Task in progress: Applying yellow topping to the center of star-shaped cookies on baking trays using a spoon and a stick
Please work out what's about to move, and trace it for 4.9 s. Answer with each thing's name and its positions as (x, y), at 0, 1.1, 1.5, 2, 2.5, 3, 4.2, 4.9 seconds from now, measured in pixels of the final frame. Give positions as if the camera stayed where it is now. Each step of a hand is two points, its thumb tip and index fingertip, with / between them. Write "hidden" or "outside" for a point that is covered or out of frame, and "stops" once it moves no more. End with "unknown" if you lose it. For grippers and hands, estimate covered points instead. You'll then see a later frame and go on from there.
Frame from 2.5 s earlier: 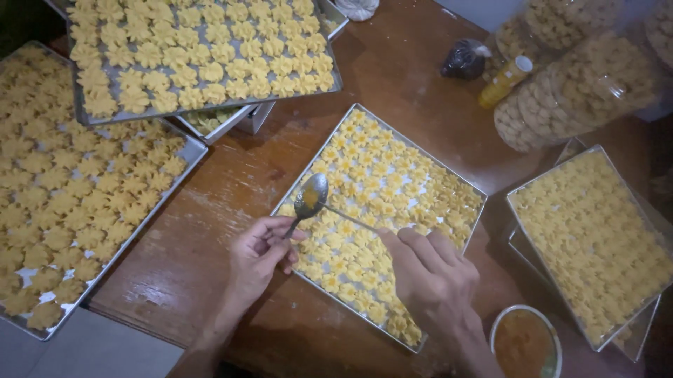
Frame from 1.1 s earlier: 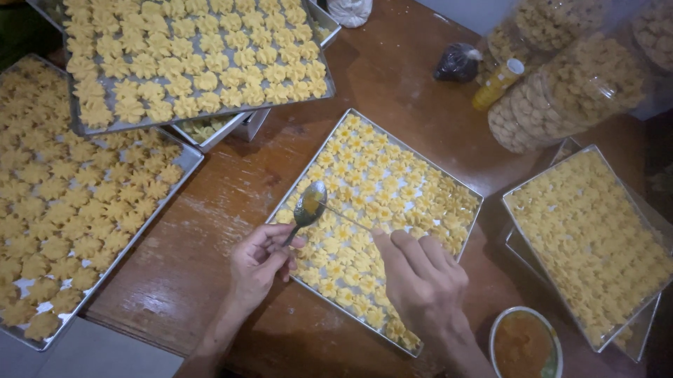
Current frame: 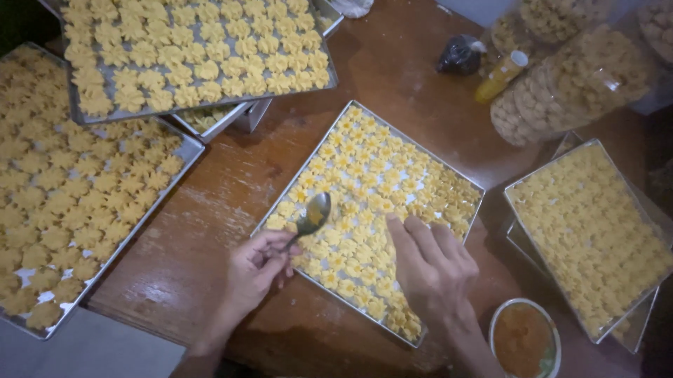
metal spoon: (308, 223) (287, 208) (288, 208) (291, 208) (303, 211) stops
small knife: (373, 211) (342, 220) (344, 223) (355, 212) (361, 225) (360, 225) (367, 221) (370, 215)
left hand: (286, 251)/(293, 237) (273, 241)/(276, 221) (273, 240)/(277, 221) (276, 241)/(282, 224) (285, 243)/(292, 226) stops
right hand: (401, 218)/(389, 217) (371, 236)/(357, 230) (371, 240)/(358, 230) (387, 218)/(374, 214) (388, 231)/(380, 235) (394, 231)/(380, 233) (397, 228)/(387, 233) (400, 227)/(388, 227)

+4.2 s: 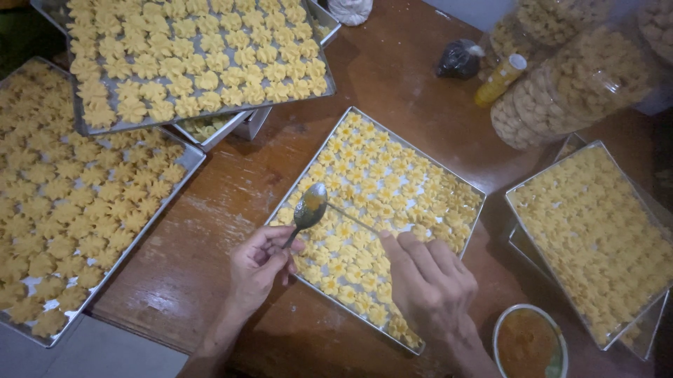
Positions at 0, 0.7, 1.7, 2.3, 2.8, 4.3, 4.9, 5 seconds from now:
metal spoon: (305, 217) (304, 219) (303, 227) (296, 218) (296, 219) (341, 212) (363, 225) (367, 228)
small knife: (364, 226) (367, 219) (367, 218) (363, 237) (357, 233) (423, 233) (438, 250) (436, 250)
left hand: (286, 248)/(293, 231) (288, 249)/(293, 234) (286, 257)/(292, 243) (280, 251)/(286, 235) (280, 252)/(286, 233) (321, 243)/(328, 227) (340, 254)/(347, 240) (343, 255)/(352, 241)
right hand: (394, 233)/(383, 237) (397, 231)/(385, 232) (403, 230)/(385, 225) (398, 251)/(382, 245) (391, 255)/(378, 246) (458, 259)/(446, 246) (466, 270)/(462, 261) (463, 268)/(458, 260)

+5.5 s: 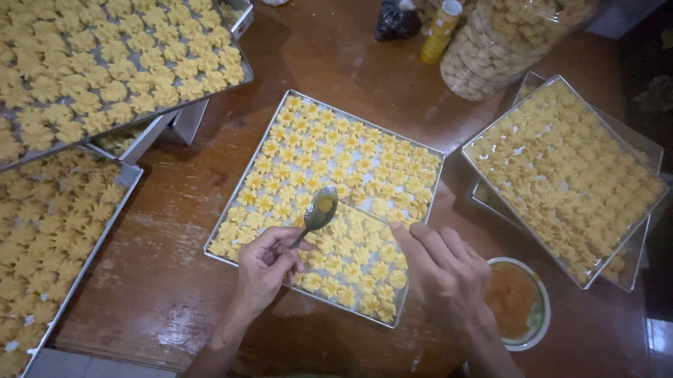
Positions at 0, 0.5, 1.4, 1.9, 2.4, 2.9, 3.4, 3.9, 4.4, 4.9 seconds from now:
metal spoon: (314, 219) (312, 221) (316, 235) (281, 221) stops
small knife: (373, 216) (372, 216) (375, 215) (377, 230) (350, 238) (347, 236) (348, 237) (350, 239) (349, 235) (354, 226)
left hand: (295, 249)/(303, 234) (293, 250)/(299, 234) (292, 263)/(300, 246) (267, 254)/(270, 236) (264, 257)/(269, 240) (263, 257)/(268, 237) (265, 255)/(269, 237) stops
right hand: (404, 225)/(395, 226) (408, 229)/(395, 227) (399, 222)/(394, 223) (416, 249)/(397, 239) (385, 255)/(370, 247) (383, 252)/(366, 248) (383, 254)/(367, 247) (382, 255)/(368, 248) (381, 255)/(368, 246) (389, 242)/(373, 229)

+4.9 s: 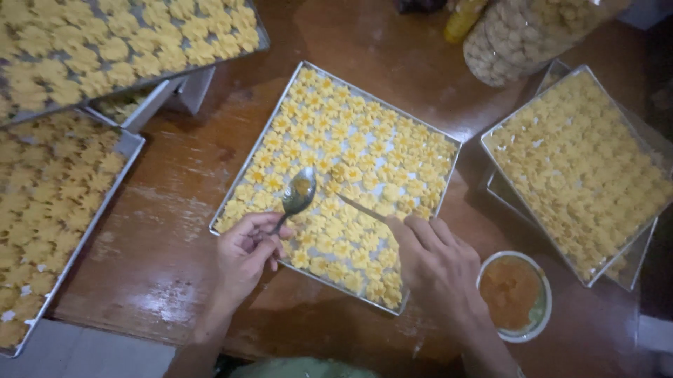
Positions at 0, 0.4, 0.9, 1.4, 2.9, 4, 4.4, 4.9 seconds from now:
metal spoon: (293, 202) (302, 204) (302, 205) (303, 206) (295, 205) (294, 204) (296, 204) (314, 216)
small knife: (371, 213) (360, 216) (361, 211) (363, 209) (391, 214) (385, 214) (385, 211) (375, 225)
left hand: (277, 234)/(280, 219) (283, 234)/(289, 219) (282, 234)/(289, 219) (282, 238)/(289, 222) (277, 239)/(282, 221) (276, 238)/(281, 220) (278, 238)/(285, 220) (295, 248)/(301, 230)
right hand: (406, 232)/(391, 218) (401, 224)/(384, 224) (394, 221)/(382, 217) (395, 222)/(383, 218) (421, 239)/(414, 229) (414, 235)/(411, 234) (411, 237)/(406, 229) (400, 235)/(391, 222)

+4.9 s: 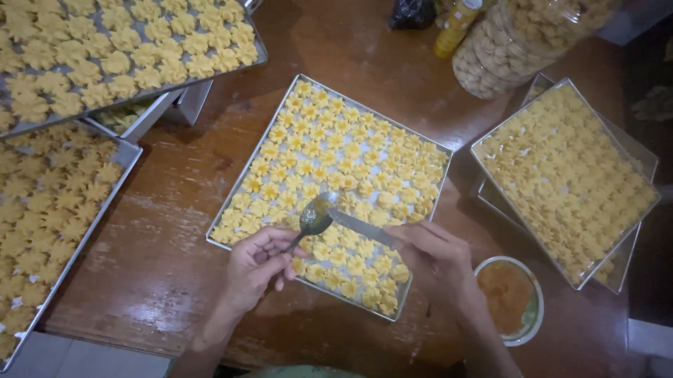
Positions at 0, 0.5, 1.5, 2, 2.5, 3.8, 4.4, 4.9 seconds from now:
metal spoon: (310, 224) (302, 217) (305, 219) (308, 222) (307, 226) (303, 219) (308, 209) (317, 210)
small knife: (370, 231) (371, 231) (368, 225) (372, 220) (384, 217) (377, 218) (384, 221) (374, 225)
left hand: (292, 256)/(297, 237) (284, 250)/(291, 234) (283, 252)/(291, 236) (285, 252)/(293, 236) (283, 256)/(291, 240) (282, 250)/(289, 235) (290, 242)/(294, 227) (296, 241)/(303, 227)
right hand: (395, 241)/(386, 228) (405, 239)/(391, 234) (407, 232)/(390, 230) (408, 232)/(393, 230) (415, 229)/(406, 226) (416, 231)/(400, 225) (432, 240)/(409, 232) (402, 236)/(395, 234)

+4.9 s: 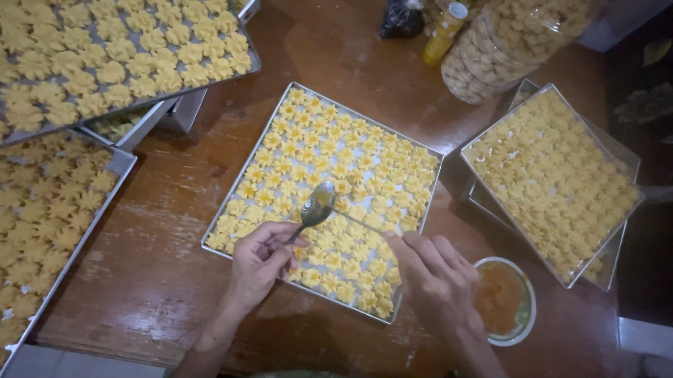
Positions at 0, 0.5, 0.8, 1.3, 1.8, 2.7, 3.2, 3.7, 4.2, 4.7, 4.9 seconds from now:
metal spoon: (312, 214) (314, 218) (317, 220) (322, 225) (316, 221) (315, 220) (312, 219) (282, 249) (261, 270) (268, 255) (254, 251)
small knife: (369, 227) (376, 221) (378, 221) (388, 218) (397, 227) (389, 229) (395, 229) (416, 169) (407, 125) (410, 129) (413, 142)
left hand: (292, 245)/(299, 231) (294, 248)/(302, 233) (296, 249)/(304, 233) (302, 251)/(308, 238) (293, 250)/(301, 235) (295, 249)/(302, 233) (291, 248)/(299, 233) (266, 279)/(274, 268) (243, 307)/(248, 289) (257, 289)/(258, 275) (245, 282)/(245, 268)
right hand: (397, 237)/(389, 235) (408, 233)/(398, 230) (409, 232)/(399, 231) (410, 232)/(407, 229) (422, 250)/(416, 237) (417, 245)/(415, 246) (437, 259)/(416, 233) (438, 185)/(434, 180) (426, 143)/(425, 138) (427, 145)/(429, 141) (429, 157)/(434, 156)

